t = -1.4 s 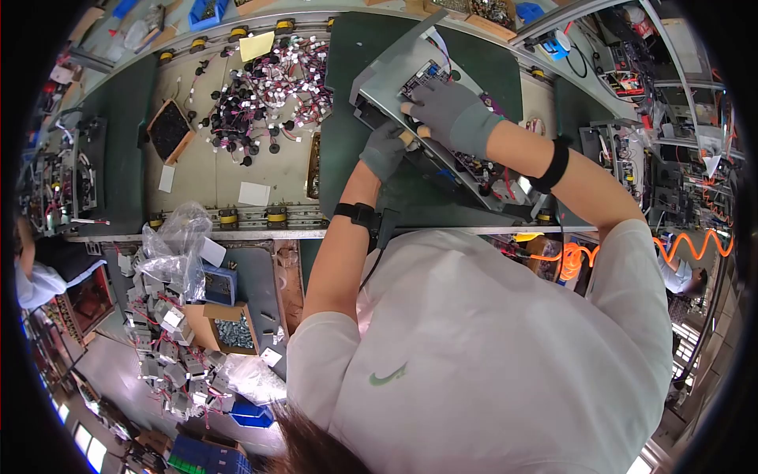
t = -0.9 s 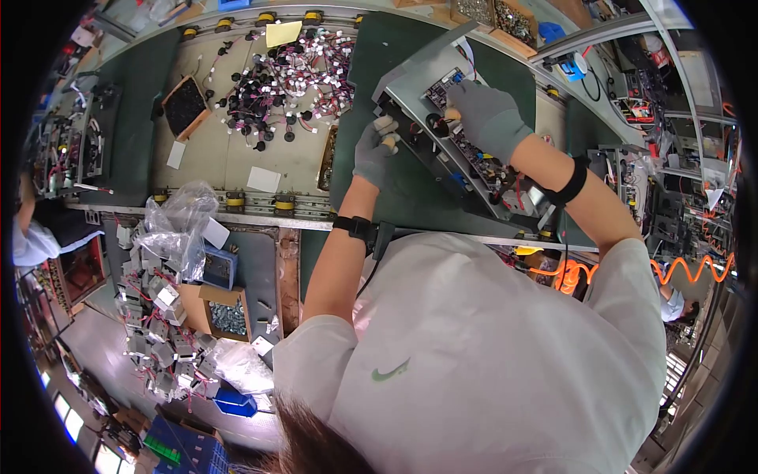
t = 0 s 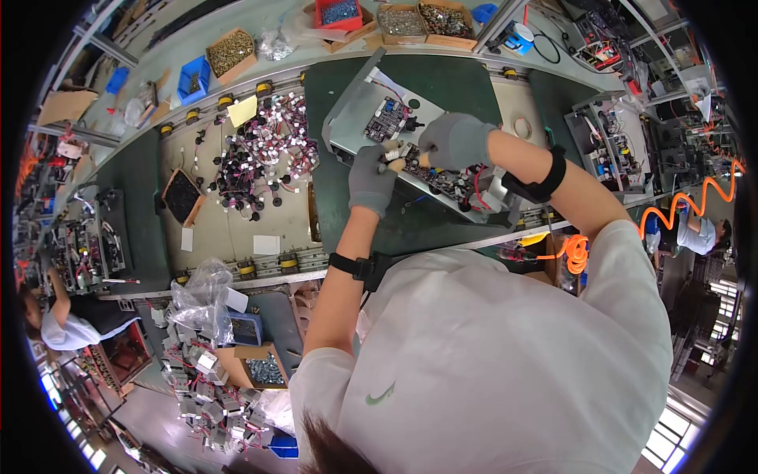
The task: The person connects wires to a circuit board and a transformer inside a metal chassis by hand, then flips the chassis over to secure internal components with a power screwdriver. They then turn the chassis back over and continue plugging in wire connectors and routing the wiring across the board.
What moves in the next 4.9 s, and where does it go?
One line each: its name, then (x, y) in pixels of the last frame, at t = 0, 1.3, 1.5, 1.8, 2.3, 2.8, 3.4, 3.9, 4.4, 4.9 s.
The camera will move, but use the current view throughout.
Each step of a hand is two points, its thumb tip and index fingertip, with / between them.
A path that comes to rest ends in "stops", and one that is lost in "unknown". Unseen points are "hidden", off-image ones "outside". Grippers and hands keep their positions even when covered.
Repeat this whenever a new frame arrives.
white ribbon cable: (374, 75) (389, 82) stops
coiled black wire: (413, 156) (388, 145) hidden hidden hidden hidden hidden (391, 159) stops
red wire with black round part: (411, 123) (411, 123) (411, 123) (411, 123) (411, 123) (411, 123) (411, 123) (407, 128) (403, 132) (400, 135)
left hand: (394, 166)/(391, 146) (396, 155)/(388, 142) (390, 137)/(383, 123) (383, 127)/(371, 112) (384, 136)/(375, 115) (385, 132)/(375, 111) (386, 133)/(379, 113) (383, 137)/(366, 114) stops
right hand: (425, 162)/(429, 154) (406, 93)/(396, 86) (393, 100)/(383, 95) (391, 99)/(383, 93) (394, 99)/(392, 91) (386, 96)/(390, 101) (388, 99)/(387, 94) (404, 121)/(410, 115) (438, 136)/(432, 127) (427, 104)/(419, 96)

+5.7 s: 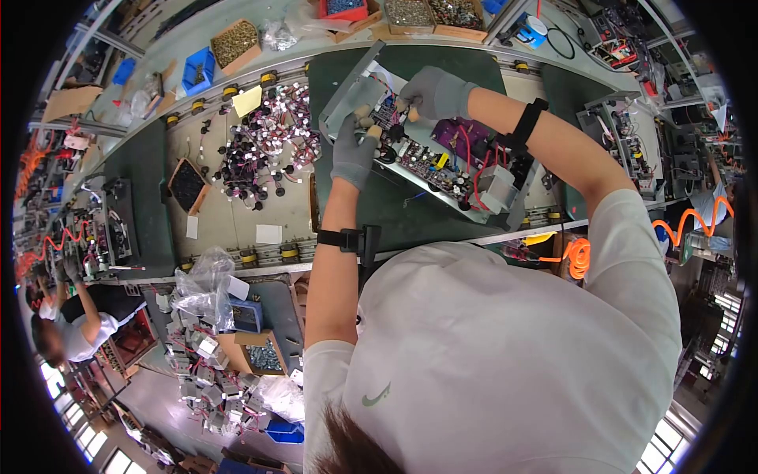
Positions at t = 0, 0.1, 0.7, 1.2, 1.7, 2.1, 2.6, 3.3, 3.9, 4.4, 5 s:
red wire with black round part: (397, 132) (396, 132) (395, 132) (397, 128) (398, 124) (406, 113) (415, 100) stops
left hand: (376, 131)/(366, 109) (375, 131)/(366, 109) (372, 143)/(351, 123) (378, 181)/(380, 171) (397, 166)/(394, 157) (398, 163)/(396, 146) (395, 160)/(387, 142) (395, 153)/(390, 138) (402, 156)/(381, 145) stops
right hand: (418, 104)/(402, 103) (417, 104)/(402, 102) (419, 119)/(412, 116) (411, 123)/(416, 117) (388, 100)/(394, 92) (405, 92)/(402, 79) (406, 155)/(416, 143) (412, 136)/(402, 128) (405, 132)/(396, 124) (404, 128)/(395, 120) (411, 133)/(406, 128)

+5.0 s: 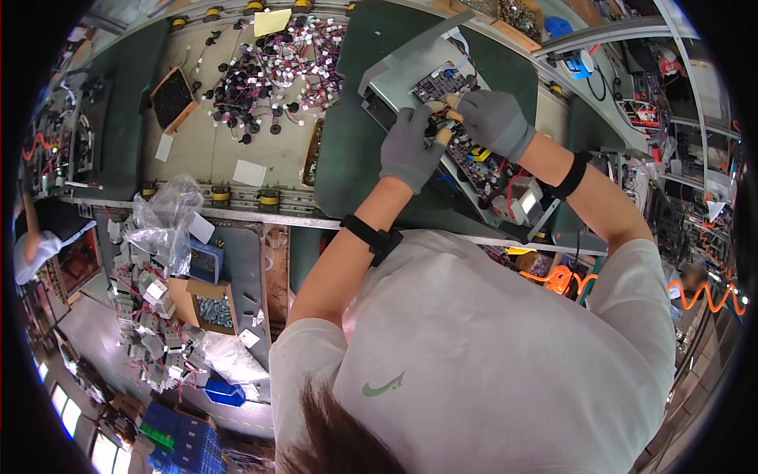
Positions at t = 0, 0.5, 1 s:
left hand: (446, 137)/(432, 110) (447, 138)/(438, 108) (437, 113)/(432, 103)
right hand: (465, 115)/(461, 108) (477, 132)/(475, 126) (550, 130)/(548, 101)

